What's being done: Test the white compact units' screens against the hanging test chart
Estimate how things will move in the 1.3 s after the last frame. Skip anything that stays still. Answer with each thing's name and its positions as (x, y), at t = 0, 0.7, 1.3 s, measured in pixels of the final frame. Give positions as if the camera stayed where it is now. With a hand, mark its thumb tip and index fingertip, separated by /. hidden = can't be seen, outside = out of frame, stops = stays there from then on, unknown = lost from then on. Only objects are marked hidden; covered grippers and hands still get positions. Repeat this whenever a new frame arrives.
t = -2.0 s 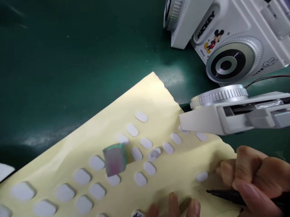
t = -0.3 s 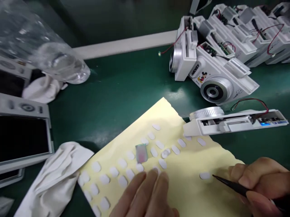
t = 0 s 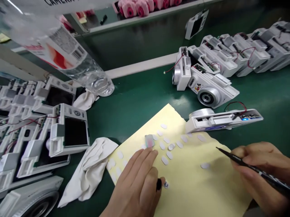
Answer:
yellow sticker backing sheet: (177, 175) (151, 158) (140, 164)
left hand: (155, 176)/(157, 177) outside outside

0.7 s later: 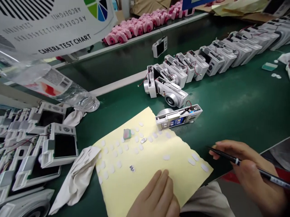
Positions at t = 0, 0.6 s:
yellow sticker backing sheet: (147, 166) (137, 174)
left hand: (181, 207)/(174, 200) (172, 200)/(169, 201)

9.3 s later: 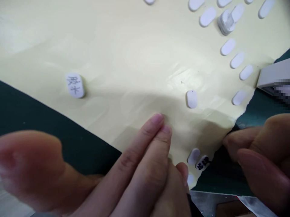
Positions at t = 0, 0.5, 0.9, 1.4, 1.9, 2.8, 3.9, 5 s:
white compact camera: (277, 80) (277, 80) (277, 80) (277, 80) (277, 80) (271, 83) (273, 77) (251, 80)
white oval sticker with handwriting: (202, 163) (202, 163) (202, 163) (202, 163) (202, 163) (155, 107) hidden hidden

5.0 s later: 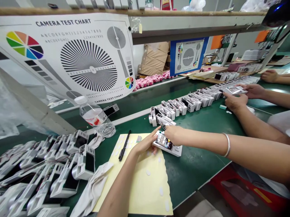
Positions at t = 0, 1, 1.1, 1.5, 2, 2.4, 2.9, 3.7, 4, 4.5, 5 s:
white compact camera: (168, 143) (170, 142) (168, 144) (157, 147) (151, 150) (151, 150) (152, 151) (152, 152) (145, 148) stops
left hand: (159, 134)/(159, 128) (160, 135)/(160, 130) (157, 136)/(157, 131) (141, 144)/(140, 137) (142, 158)/(139, 144) (151, 164)/(139, 146) (152, 167)/(138, 147) (153, 167)/(138, 149) (143, 156)/(135, 158) (147, 157)/(138, 160) (145, 157)/(135, 158)
right hand: (166, 142)/(165, 138) (183, 123)/(175, 124) (196, 117)/(178, 121) (206, 128)/(202, 141) (162, 136)/(155, 140) (162, 135)/(156, 141) (165, 134)/(156, 141) (164, 133)/(156, 140) (159, 143)/(152, 133) stops

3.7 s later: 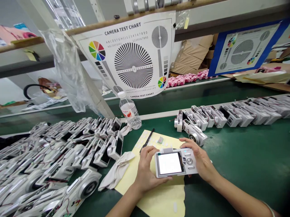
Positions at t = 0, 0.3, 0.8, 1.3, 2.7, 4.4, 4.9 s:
white compact camera: (176, 163) (169, 155) (170, 156) (169, 156) (168, 162) outside outside
left hand: (172, 178)/(160, 152) (164, 161)/(155, 158) (168, 163)/(157, 161) (166, 163)/(156, 159) (157, 185)/(151, 158) unknown
right hand: (193, 145)/(180, 149) (184, 156)/(177, 139) (183, 154)/(177, 139) (183, 156)/(178, 139) (181, 154)/(174, 139) outside (195, 138)/(200, 132)

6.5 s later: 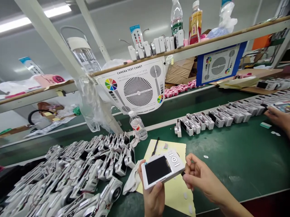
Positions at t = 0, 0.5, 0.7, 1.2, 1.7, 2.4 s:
white compact camera: (163, 169) (163, 183) (168, 180) (170, 176) (175, 177) (174, 148)
left hand: (155, 178)/(141, 161) (164, 203)/(137, 171) (157, 199)/(147, 172) (160, 188)/(149, 171) (169, 184)/(153, 173) (171, 156)/(163, 142)
right hand: (180, 178)/(189, 168) (180, 176)/(183, 165) (188, 185)/(183, 156) (186, 176)/(178, 156) (190, 170)/(182, 156) (182, 141)/(177, 141)

